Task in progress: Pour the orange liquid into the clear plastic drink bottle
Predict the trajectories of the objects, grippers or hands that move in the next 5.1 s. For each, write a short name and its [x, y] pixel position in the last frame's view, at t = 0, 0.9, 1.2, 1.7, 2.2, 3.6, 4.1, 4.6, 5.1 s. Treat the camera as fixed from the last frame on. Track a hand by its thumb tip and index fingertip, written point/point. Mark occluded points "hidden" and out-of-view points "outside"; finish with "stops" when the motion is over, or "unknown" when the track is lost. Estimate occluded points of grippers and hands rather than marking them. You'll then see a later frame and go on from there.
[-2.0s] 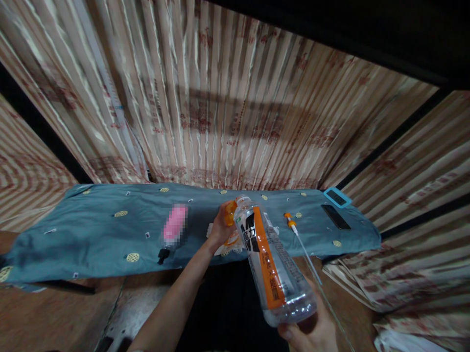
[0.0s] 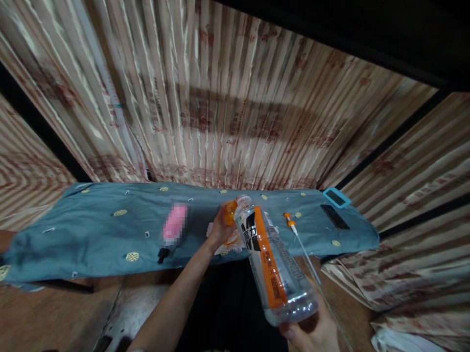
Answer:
right hand: [282, 316]/[291, 274] [281, 317]/[290, 275] [280, 316]/[290, 275] [280, 315]/[289, 273] [280, 314]/[289, 272] [292, 321]/[298, 269] [279, 320]/[299, 268] [280, 316]/[295, 271] [280, 317]/[295, 273]

